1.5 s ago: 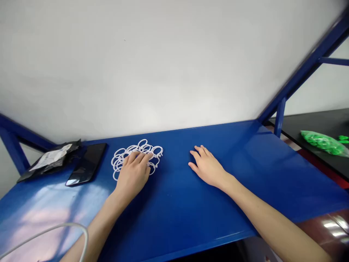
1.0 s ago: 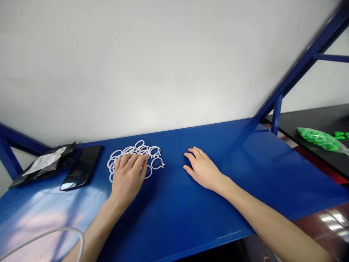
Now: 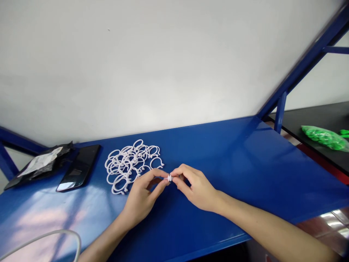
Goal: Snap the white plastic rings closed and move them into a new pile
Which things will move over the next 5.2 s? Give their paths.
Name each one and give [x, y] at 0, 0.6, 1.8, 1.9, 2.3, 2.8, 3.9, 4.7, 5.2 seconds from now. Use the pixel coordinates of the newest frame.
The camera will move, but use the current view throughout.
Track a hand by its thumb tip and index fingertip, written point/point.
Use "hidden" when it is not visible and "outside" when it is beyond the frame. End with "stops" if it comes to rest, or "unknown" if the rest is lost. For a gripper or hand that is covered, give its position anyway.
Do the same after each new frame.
white plastic snap ring: [170, 178] [171, 183] [212, 148] stops
white plastic snap ring: hidden hidden [169, 180] [170, 179] [170, 179] [172, 182] hidden [207, 148] [207, 148]
left hand: [166, 180]/[168, 179] [169, 183]/[171, 183] [166, 176]/[167, 178] [166, 177]/[168, 178] [167, 181]/[169, 182] [169, 186]/[173, 185] [134, 158]/[132, 157] [168, 180]/[168, 181] [168, 182]/[169, 184]
right hand: [174, 178]/[169, 179] [173, 182]/[172, 185] [172, 182]/[171, 179] [172, 180]/[171, 180] [171, 180]/[171, 182] [175, 182]/[173, 185] [188, 159]/[190, 153] [170, 182]/[170, 179] [171, 182]/[170, 182]

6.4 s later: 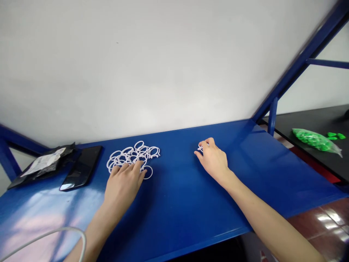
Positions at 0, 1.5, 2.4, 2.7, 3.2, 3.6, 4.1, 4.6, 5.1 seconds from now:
white plastic snap ring: hidden [170, 183] [201, 145] [202, 142] stops
white plastic snap ring: hidden hidden hidden hidden [169, 181] [170, 182] [172, 186] [197, 143] [193, 142]
left hand: [144, 169]/[141, 165] [167, 182]/[169, 184] [143, 168]/[143, 167] [144, 170]/[146, 166] [164, 181]/[167, 182] [166, 183]/[169, 182] [169, 187]/[172, 191] [136, 167]/[144, 163] [150, 170]/[154, 170]
right hand: [198, 150]/[200, 146] [170, 183]/[170, 185] [200, 147]/[202, 148] [197, 150]/[199, 146] [170, 183]/[169, 179] [170, 184]/[171, 184] [173, 186]/[174, 190] [198, 147]/[198, 147] [180, 165]/[177, 158]

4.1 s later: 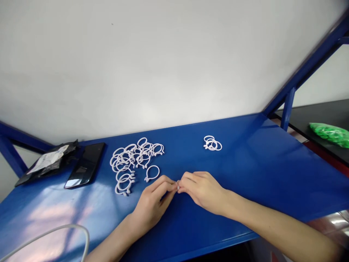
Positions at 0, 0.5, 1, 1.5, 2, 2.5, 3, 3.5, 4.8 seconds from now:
white plastic snap ring: [178, 186] [204, 140] [198, 139] stops
white plastic snap ring: hidden hidden hidden [173, 180] [175, 185] [183, 162] [199, 148] stops
white plastic snap ring: [153, 172] [153, 172] [153, 172] [153, 172] [153, 172] [153, 172] [158, 169] [174, 182] [198, 149]
left hand: [174, 188]/[178, 192] [139, 165]/[147, 161] [154, 169]/[158, 169] [170, 181]/[172, 182] [174, 187]/[174, 189] [162, 174]/[165, 168] [157, 174]/[158, 175] [170, 182]/[171, 185] [157, 159]/[158, 149]
right hand: [178, 187]/[179, 190] [204, 144]/[204, 144] [186, 164]/[183, 156] [176, 181]/[176, 181] [179, 186]/[176, 187] [182, 168]/[183, 168] [194, 152]/[192, 150] [176, 183]/[175, 181] [197, 148]/[198, 147]

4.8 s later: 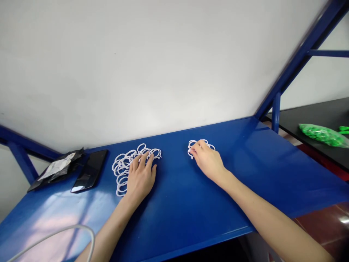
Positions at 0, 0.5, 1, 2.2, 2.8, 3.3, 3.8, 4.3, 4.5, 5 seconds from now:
white plastic snap ring: hidden [167, 166] [166, 177] [173, 167] [196, 148] stops
white plastic snap ring: [156, 154] [156, 154] [156, 154] [156, 154] [166, 172] [166, 180] [167, 180] stops
left hand: [155, 163]/[156, 154] [163, 173]/[164, 175] [165, 178]/[165, 176] [166, 174]/[170, 165] [165, 178]/[171, 176] [167, 181]/[168, 181] [168, 182]/[168, 183] [168, 184]/[170, 185] stops
right hand: [191, 151]/[192, 151] [173, 176]/[170, 170] [172, 177]/[170, 180] [174, 171]/[174, 172] [175, 175]/[174, 165] [171, 182]/[170, 180] [172, 181]/[170, 180] [172, 184]/[170, 186] [172, 185]/[171, 188] [172, 183]/[172, 185]

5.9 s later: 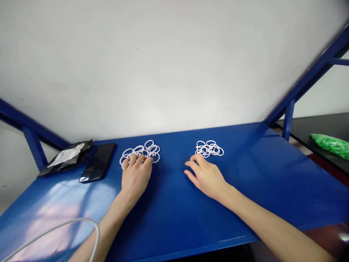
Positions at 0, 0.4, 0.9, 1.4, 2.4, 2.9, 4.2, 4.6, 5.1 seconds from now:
white plastic snap ring: [154, 157] [181, 174] [179, 179] [179, 180] [202, 152] [207, 158] stops
white plastic snap ring: hidden hidden hidden hidden hidden [173, 181] [208, 170] stops
white plastic snap ring: hidden hidden hidden hidden hidden hidden [179, 184] [179, 186] [202, 150]
left hand: [150, 162]/[152, 163] [173, 182]/[177, 183] [174, 182]/[177, 181] [175, 180]/[178, 181] [149, 165]/[147, 163] [173, 181]/[174, 186] [179, 185]/[178, 189] [179, 187]/[178, 191] [141, 175]/[147, 170]
right hand: [187, 170]/[186, 165] [181, 185]/[177, 185] [183, 181]/[181, 180] [181, 180]/[180, 181] [200, 152]/[201, 153] [179, 184]/[176, 180] [182, 185]/[178, 188] [183, 186]/[179, 188] [202, 151]/[201, 151]

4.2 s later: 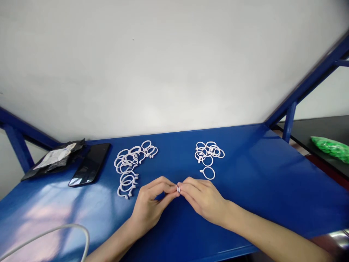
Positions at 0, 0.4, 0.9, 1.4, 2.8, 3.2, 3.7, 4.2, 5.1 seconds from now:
white plastic snap ring: [178, 189] [178, 191] [202, 152] hidden hidden hidden hidden hidden hidden
white plastic snap ring: hidden hidden hidden hidden [182, 170] [176, 177] [174, 183] [176, 195] hidden
white plastic snap ring: hidden hidden hidden hidden [148, 170] [142, 173] [142, 173] [142, 173] [167, 177]
left hand: [178, 191]/[177, 196] [179, 193]/[178, 197] [137, 179]/[143, 173] [128, 181]/[132, 178] [150, 173]/[151, 173] [176, 190]/[179, 186] [170, 181]/[170, 182] [173, 191]/[174, 200] [164, 184]/[167, 185]
right hand: [182, 191]/[178, 193] [182, 191]/[178, 193] [203, 153]/[201, 153] [195, 161]/[193, 156] [184, 174]/[186, 178] [179, 177]/[181, 182] [178, 184]/[175, 183] [178, 195]/[176, 198] [180, 183]/[176, 173]

